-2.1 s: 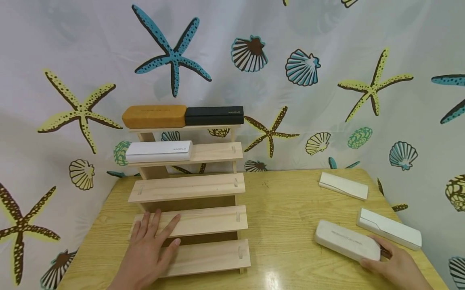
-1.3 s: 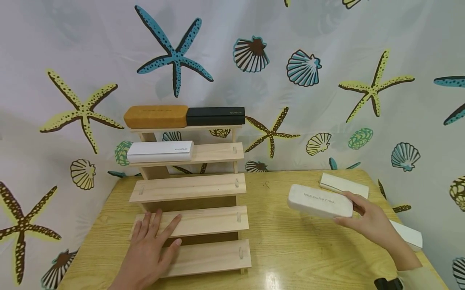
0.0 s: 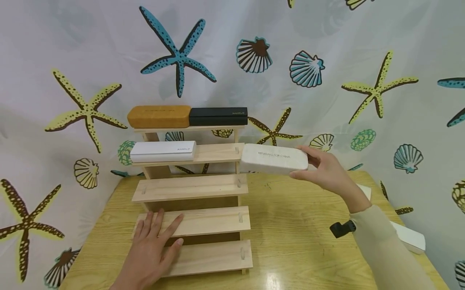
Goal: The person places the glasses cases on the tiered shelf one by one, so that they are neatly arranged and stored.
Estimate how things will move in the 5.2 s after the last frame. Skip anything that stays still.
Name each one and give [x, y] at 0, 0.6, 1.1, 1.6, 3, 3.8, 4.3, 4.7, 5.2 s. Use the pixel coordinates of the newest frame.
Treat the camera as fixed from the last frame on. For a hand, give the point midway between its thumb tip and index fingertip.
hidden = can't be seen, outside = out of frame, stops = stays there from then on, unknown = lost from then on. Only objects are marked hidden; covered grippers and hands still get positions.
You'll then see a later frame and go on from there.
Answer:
beige rounded glasses case: [275, 159] [258, 151] [249, 149] [240, 149] [224, 148] stops
right hand: [274, 159] [259, 151] [251, 148] [241, 147] [227, 144] [225, 144] [224, 144] [233, 143] [267, 153]

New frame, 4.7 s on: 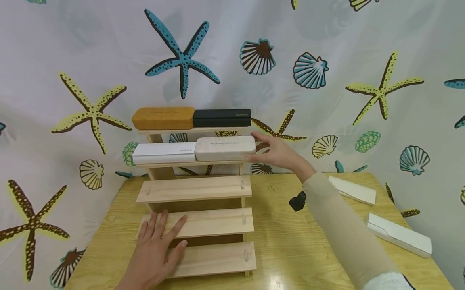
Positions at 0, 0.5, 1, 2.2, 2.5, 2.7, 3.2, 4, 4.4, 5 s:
white angular-flap glasses case: [399, 234] [399, 234] [399, 234] [399, 234] [399, 234] [404, 235] [402, 234] [395, 232] [379, 224] [353, 203]
right hand: [236, 145] [271, 154] [313, 172] [384, 217] [384, 222] [384, 224] [384, 230] [380, 230] [368, 217] [340, 199]

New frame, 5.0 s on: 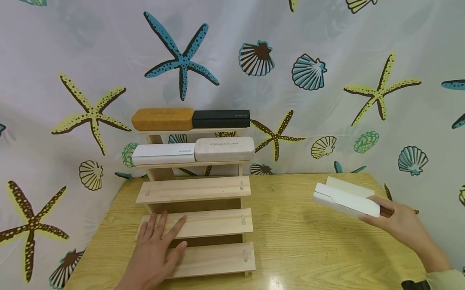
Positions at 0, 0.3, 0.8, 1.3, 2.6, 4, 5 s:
white angular-flap glasses case: [347, 201] [331, 197] [301, 190] [274, 187] [210, 184] [169, 185] [168, 186]
right hand: [339, 200] [325, 194] [300, 186] [275, 183] [217, 180] [179, 182] [186, 179]

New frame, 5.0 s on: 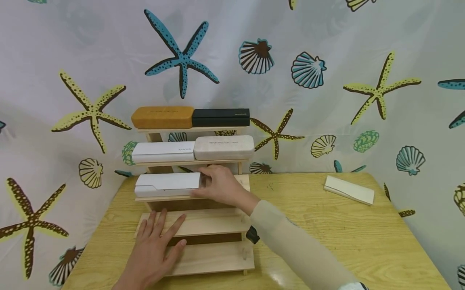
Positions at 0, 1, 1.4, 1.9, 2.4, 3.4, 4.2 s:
right hand: [186, 178] [261, 177] [295, 174] [325, 178] [335, 184] [341, 189] [337, 195]

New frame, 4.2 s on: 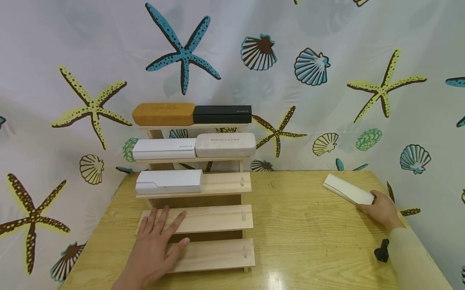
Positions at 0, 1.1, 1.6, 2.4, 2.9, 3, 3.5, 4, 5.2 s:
cream curved-flap glasses case: [349, 190] [330, 174] [311, 173] [278, 176] [259, 178] [255, 178] [243, 178] [235, 178] [228, 179]
right hand: [339, 194] [321, 178] [307, 174] [280, 175] [263, 175] [261, 175] [249, 175] [242, 174] [232, 177]

